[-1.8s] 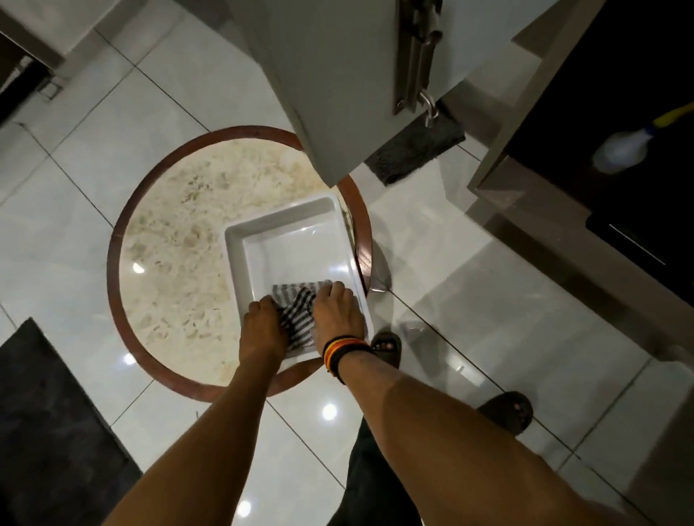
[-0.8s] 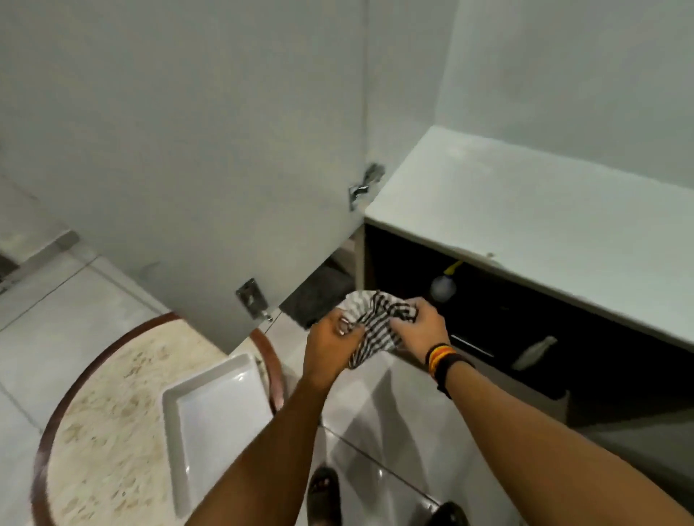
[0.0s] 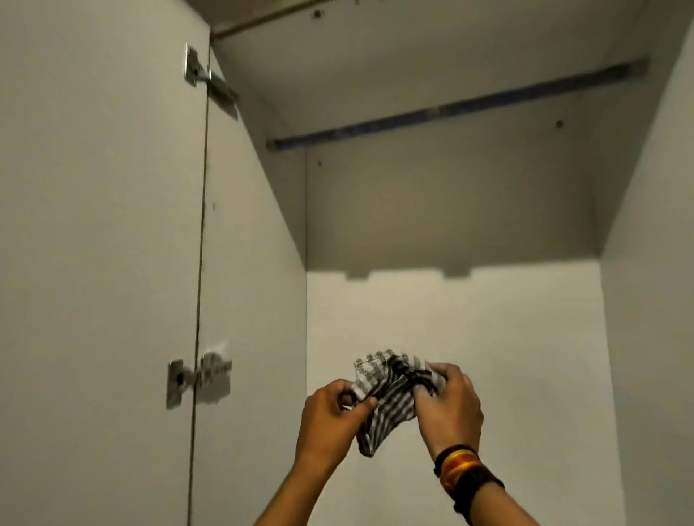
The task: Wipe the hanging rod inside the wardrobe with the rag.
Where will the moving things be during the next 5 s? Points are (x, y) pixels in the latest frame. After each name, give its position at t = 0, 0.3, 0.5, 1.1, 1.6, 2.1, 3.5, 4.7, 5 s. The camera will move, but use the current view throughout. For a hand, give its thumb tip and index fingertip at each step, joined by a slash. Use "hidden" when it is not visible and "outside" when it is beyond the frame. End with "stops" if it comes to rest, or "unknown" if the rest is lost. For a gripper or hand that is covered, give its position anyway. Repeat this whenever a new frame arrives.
black-and-white checkered rag: (388, 395) (393, 251) (388, 189) (382, 130) (381, 131) (449, 119) (350, 142) (309, 153) (314, 152)
left hand: (376, 401)/(360, 413) (379, 265)/(369, 276) (376, 207)/(370, 216) (325, 167)/(315, 124) (325, 176)/(321, 133) (324, 176)/(322, 132) (327, 154)/(334, 115) (295, 164)/(294, 138) (296, 161)/(297, 139)
right hand: (418, 388)/(426, 370) (424, 236)/(429, 226) (417, 176)/(421, 178) (404, 109)/(400, 98) (376, 141)/(374, 132) (441, 128)/(441, 99) (356, 153)/(353, 118) (403, 156)/(404, 115) (403, 158)/(405, 113)

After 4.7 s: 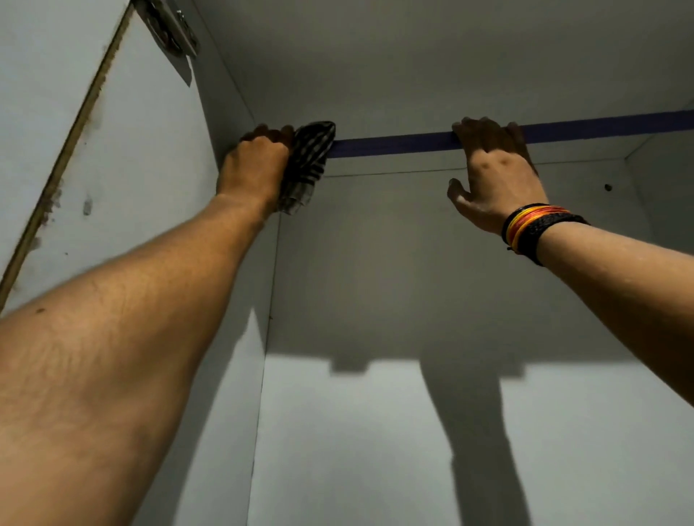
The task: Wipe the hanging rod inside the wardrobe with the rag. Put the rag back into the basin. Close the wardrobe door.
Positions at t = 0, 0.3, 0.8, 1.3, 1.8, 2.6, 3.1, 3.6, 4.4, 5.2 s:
black-and-white checkered rag: (304, 163) (312, 161) (482, 147) (470, 169) (495, 365) hidden hidden hidden hidden hidden
left hand: (279, 176)/(284, 136) (282, 171)/(288, 138) (447, 147)/(453, 151) (472, 154)/(464, 158) (494, 334)/(450, 334) unknown
right hand: (452, 182)/(462, 121) (452, 185)/(462, 120) (516, 150)/(524, 120) (505, 163)/(502, 163) (512, 373)/(504, 368) unknown

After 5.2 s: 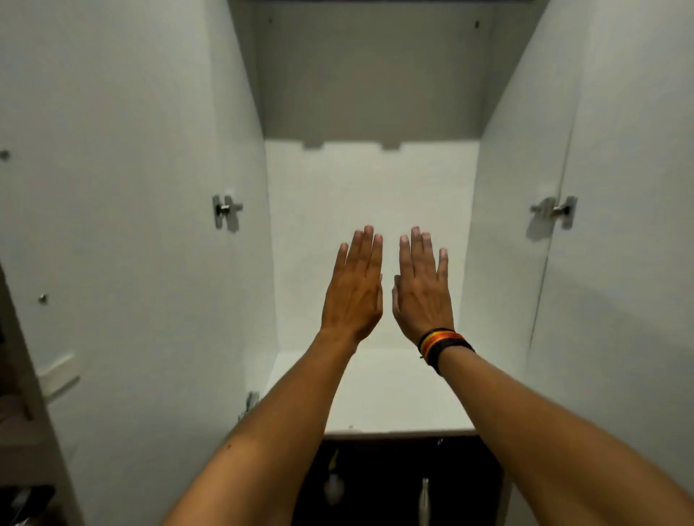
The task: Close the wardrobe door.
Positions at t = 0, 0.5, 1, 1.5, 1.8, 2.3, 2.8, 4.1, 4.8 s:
wooden wardrobe door with keyhole lock: (623, 260) (623, 260) (623, 260) outside outside (549, 116) (504, 139) (525, 429) (525, 429)
left hand: (374, 273)/(371, 235) (430, 196)/(439, 150) outside outside outside (519, 203)/(528, 199) (429, 203)/(428, 198) (353, 211)/(336, 174) (89, 225)/outside
right hand: (404, 281)/(409, 238) (515, 184)/(542, 127) outside outside outside (500, 245)/(493, 245) (426, 235)/(418, 239) (418, 215)/(414, 166) (25, 86)/outside

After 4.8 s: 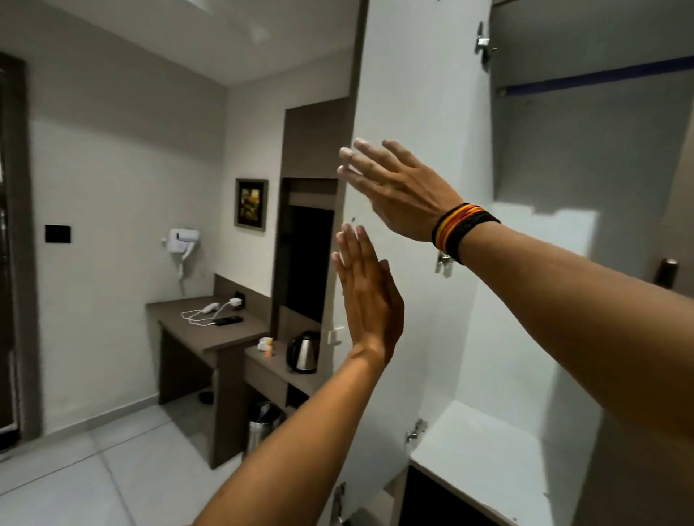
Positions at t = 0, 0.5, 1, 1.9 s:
wooden wardrobe door with slide bolt: (407, 260) (405, 272) (499, 282) (523, 238)
left hand: (378, 260)/(353, 230) (329, 265)/(350, 284) (479, 289)/(499, 300) (616, 304)/(614, 317)
right hand: (377, 192)/(348, 165) (352, 216)/(357, 208) (551, 236)/(547, 234) (654, 277)/(637, 243)

